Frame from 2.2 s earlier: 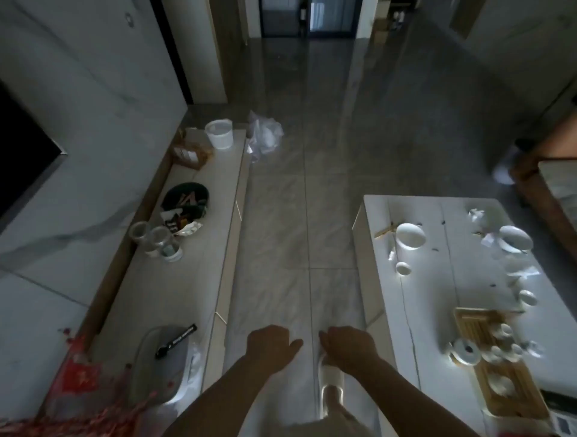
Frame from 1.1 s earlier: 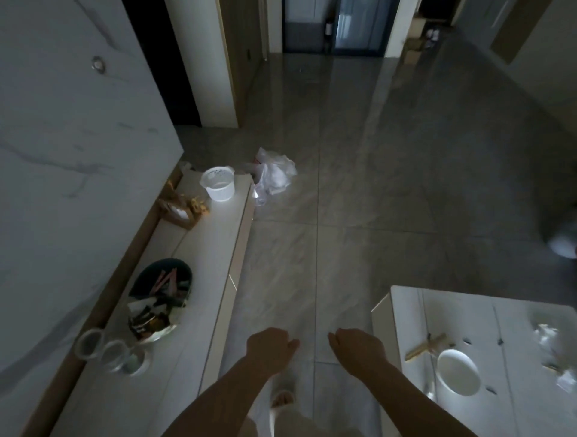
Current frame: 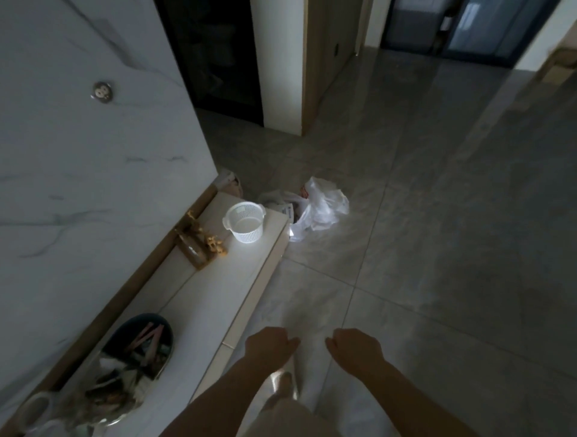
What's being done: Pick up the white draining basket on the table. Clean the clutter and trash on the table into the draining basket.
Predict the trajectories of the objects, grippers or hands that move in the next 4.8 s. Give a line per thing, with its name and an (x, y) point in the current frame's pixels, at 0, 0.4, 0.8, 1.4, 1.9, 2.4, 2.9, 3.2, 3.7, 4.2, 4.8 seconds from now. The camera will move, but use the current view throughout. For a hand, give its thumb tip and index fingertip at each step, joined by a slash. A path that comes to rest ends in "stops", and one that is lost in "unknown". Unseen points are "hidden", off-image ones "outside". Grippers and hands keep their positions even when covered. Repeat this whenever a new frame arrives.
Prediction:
white draining basket: (245, 223) (245, 223) (245, 223) (245, 223) (245, 223) (246, 222) (247, 227) (242, 235) (267, 294) (398, 417) outside
left hand: (299, 336)/(285, 344) (293, 269)/(280, 276) (287, 226)/(276, 239) (293, 193)/(293, 206) (252, 209)/(259, 218) (245, 228)/(239, 237) (250, 235)/(246, 237) (254, 241)/(251, 244) (297, 288)/(297, 297) (449, 395)/(459, 411) outside
right hand: (327, 334)/(336, 339) (313, 262)/(323, 271) (304, 219)/(312, 227) (301, 184)/(311, 187) (268, 194)/(278, 198) (257, 207)/(261, 205) (258, 211)/(261, 207) (253, 213)/(255, 209) (270, 259)/(265, 256) (392, 374)/(375, 373) outside

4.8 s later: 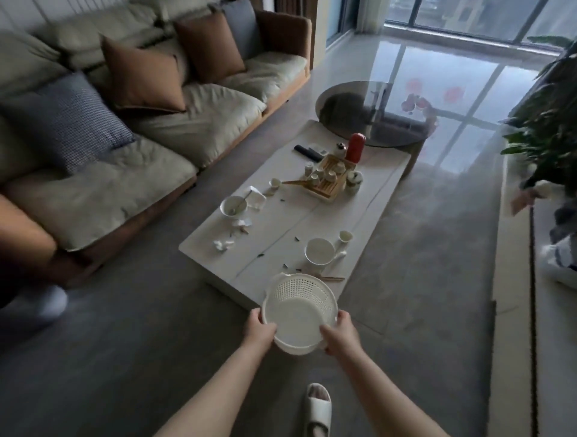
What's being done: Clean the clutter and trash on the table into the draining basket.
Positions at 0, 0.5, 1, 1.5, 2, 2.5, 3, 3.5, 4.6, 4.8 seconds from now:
white draining basket: (299, 313) (257, 270) (209, 245) (200, 240) (197, 237) (198, 238) (193, 228) (195, 231) (201, 227) (203, 227)
small crumpled tissue: (223, 245) (223, 245) (223, 245) (223, 245) (223, 245) (224, 246) (225, 247) (232, 238) (206, 220) (207, 220)
left hand: (274, 328)/(267, 313) (233, 272)/(228, 275) (185, 235)/(183, 237) (180, 224)/(182, 227) (183, 226)/(173, 218) (175, 228)/(180, 212) (174, 221)/(179, 205) (177, 225)/(178, 210) (183, 216)/(188, 204) (184, 216)/(189, 204)
right hand: (320, 327)/(328, 314) (278, 268)/(283, 257) (220, 244)/(229, 240) (209, 241)/(219, 240) (205, 238)/(213, 236) (213, 233)/(219, 235) (224, 245)/(228, 242) (227, 237)/(232, 237) (227, 233)/(243, 228) (236, 232)/(239, 233)

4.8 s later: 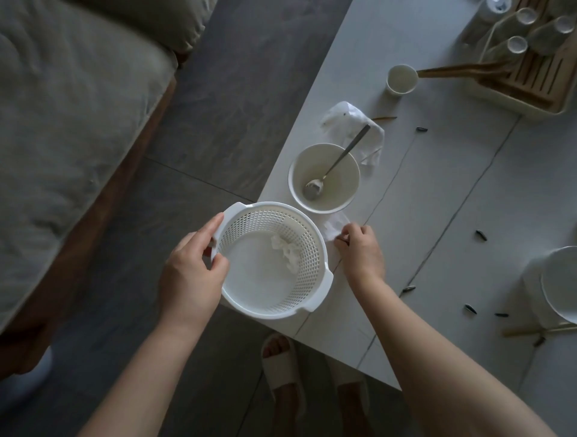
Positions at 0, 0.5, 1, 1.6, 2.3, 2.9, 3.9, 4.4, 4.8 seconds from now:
white draining basket: (270, 260) (288, 273) (311, 280) (365, 297) (421, 291) (402, 282) (382, 294) stops
small crumpled tissue: (287, 252) (306, 267) (288, 287) (361, 322) (432, 313) (413, 300) (381, 317) stops
folded tissue scrap: (334, 225) (349, 240) (326, 271) (374, 287) (445, 283) (424, 273) (396, 287) stops
short wooden stick: hidden (343, 223) (300, 265) (351, 275) (414, 268) (396, 256) (372, 271) stops
dark sunflower seed: (481, 235) (481, 235) (481, 235) (481, 235) (481, 235) hidden (429, 279) (421, 276) (421, 275)
dark sunflower seed: (501, 314) (501, 314) (501, 314) (501, 314) (501, 314) (501, 314) (441, 291) (427, 288) (430, 287)
left hand: (217, 256)/(220, 213) (235, 267)/(239, 223) (266, 274)/(272, 227) (317, 277)/(332, 234) (379, 266)/(394, 225) (357, 257)/(376, 215) (339, 269)/(355, 228) stops
right hand: (337, 238)/(345, 236) (360, 250)/(363, 256) (343, 284)/(341, 278) (461, 314)/(457, 302) (502, 329)/(505, 321) (479, 261)/(479, 225) (429, 291)/(436, 274) (422, 291)/(430, 282) (416, 290)/(432, 276)

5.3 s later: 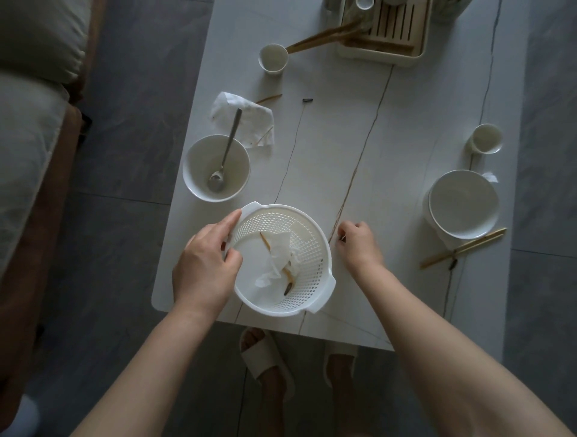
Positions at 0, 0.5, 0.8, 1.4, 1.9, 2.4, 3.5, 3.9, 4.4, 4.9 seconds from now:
white draining basket: (278, 260) (285, 259) (298, 257) (287, 259) (339, 266) (411, 267) (435, 262) (432, 256) (442, 244) (434, 239)
small crumpled tissue: (264, 280) (271, 280) (282, 277) (270, 274) hidden hidden hidden hidden hidden hidden
folded tissue scrap: (280, 250) (287, 250) (294, 246) (289, 248) (338, 253) (413, 257) (437, 248) (434, 244) (442, 229) (434, 226)
empty white bowl: (463, 205) (463, 205) (463, 205) (463, 205) (463, 205) (463, 205) (463, 205) (459, 207) (476, 204) (469, 184)
short wooden stick: (265, 241) (272, 241) (279, 240) (273, 239) (321, 245) (395, 245) (421, 235) (418, 228) (427, 215) (418, 210)
dark sunflower seed: (326, 242) (308, 253) (295, 261) (289, 262) (336, 270) hidden hidden hidden hidden hidden
left hand: (232, 248)/(238, 206) (240, 247)/(249, 204) (250, 246)/(260, 203) (239, 245)/(250, 202) (296, 249)/(308, 207) (370, 242)/(386, 204) (397, 235)/(414, 198) (394, 229)/(412, 192) (402, 216)/(419, 178) (393, 213)/(412, 174)
right hand: (343, 238)/(342, 238) (346, 235)/(344, 226) (328, 244)/(326, 235) (345, 246)/(345, 245) (374, 252)/(370, 251) (466, 276)/(462, 271) (464, 250)/(473, 236) (476, 237)/(468, 235) (510, 218)/(496, 217) (495, 200)/(495, 214)

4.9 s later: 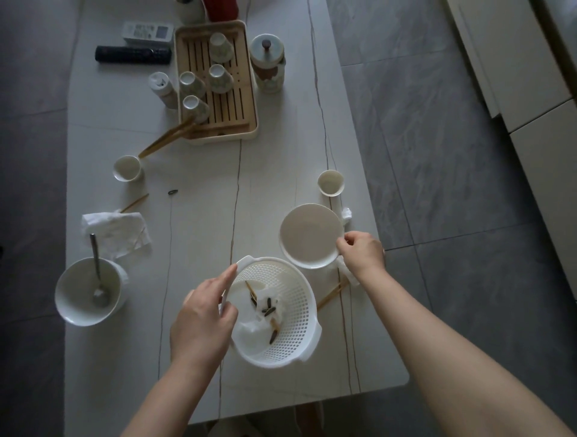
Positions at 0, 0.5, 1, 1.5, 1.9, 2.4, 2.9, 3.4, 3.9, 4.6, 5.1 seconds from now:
white draining basket: (270, 312) (265, 313) (273, 309) (273, 307) (279, 316) (256, 337) (229, 347) (162, 383) outside outside outside
pair of wooden chopsticks: (332, 295) (332, 295) (332, 295) (332, 295) (332, 295) (345, 281) (335, 290) (216, 364) (61, 421) outside (0, 333)
empty white bowl: (312, 236) (300, 234) stops
white bowl with spoon: (90, 291) (90, 291) (90, 291) (90, 291) (90, 291) (90, 291) (90, 291) (90, 291) (90, 291) (93, 290) (128, 282)
flat white tissue piece: (348, 273) (348, 273) (340, 244) (337, 237) (298, 295) (261, 335) (236, 342) (177, 369) (117, 384) (29, 407) (26, 366)
short wooden stick: (251, 290) (246, 292) (254, 289) (255, 289) (255, 303) (238, 320) (208, 328) hidden hidden hidden hidden
left hand: (229, 300)/(236, 261) (225, 301)/(231, 264) (231, 297)/(238, 260) (229, 296)/(235, 258) (234, 307)/(242, 266) (210, 327)/(217, 287) (185, 335)/(191, 293) (112, 378)/(120, 330) outside outside outside
right hand: (342, 240)/(342, 255) (342, 238)/(339, 245) (345, 244)/(347, 244) (336, 232)/(339, 234) (307, 294)/(302, 287) (332, 292)/(338, 299) (327, 314)/(336, 316) (218, 387)/(224, 381) (63, 422)/(74, 411) (123, 278)/(132, 289) (157, 282)/(152, 294)

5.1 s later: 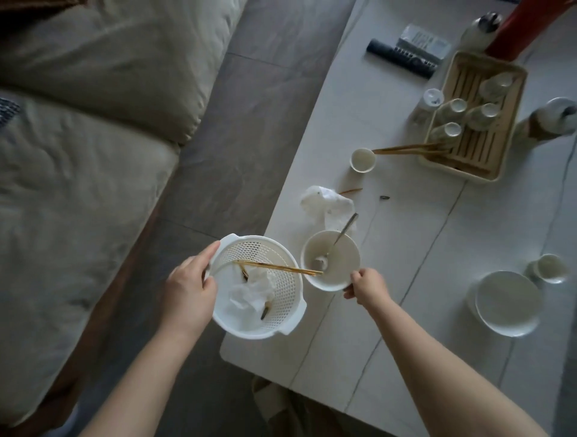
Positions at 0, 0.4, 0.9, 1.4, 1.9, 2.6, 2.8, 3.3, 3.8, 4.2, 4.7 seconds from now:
white draining basket: (255, 287) (301, 280) (313, 271) (280, 243) (265, 237) (266, 238) (263, 235) (261, 232) (266, 231) (288, 226) (306, 222)
pair of wooden chopsticks: (279, 268) (346, 264) (366, 257) (310, 214) (283, 203) (279, 203) (284, 203) (278, 197) (284, 197) (312, 192) (337, 189)
white bowl with spoon: (331, 260) (397, 270) stops
large stained tissue: (327, 206) (327, 206) (327, 206) (327, 206) (314, 215) (260, 235) (256, 234) (254, 229) (259, 228) (281, 223) (300, 219)
flat white tissue piece: (253, 292) (300, 285) (312, 275) (278, 247) (261, 240) hidden hidden hidden hidden hidden hidden
thin wooden stick: (350, 191) (350, 191) (350, 191) (350, 191) (321, 204) (282, 222) (281, 221) (283, 222) (289, 221) (307, 217) (322, 213)
left hand: (205, 277)/(216, 240) (255, 263)/(268, 229) (273, 246)/(288, 216) (250, 211)/(269, 187) (237, 206)/(258, 184) (232, 211)/(251, 186) (232, 208)/(250, 184) (232, 203)/(252, 180) (238, 200)/(257, 179) (260, 195)/(279, 173) (278, 191)/(297, 169)
right hand: (356, 274)/(347, 283) (416, 291)/(405, 293) (392, 295)/(390, 303) (341, 219)/(348, 197) (326, 211)/(323, 212) (300, 225)/(296, 219) (330, 213)/(329, 210) (323, 224)/(325, 223) (321, 217)/(323, 218) (377, 200)/(383, 195) (385, 202)/(383, 209)

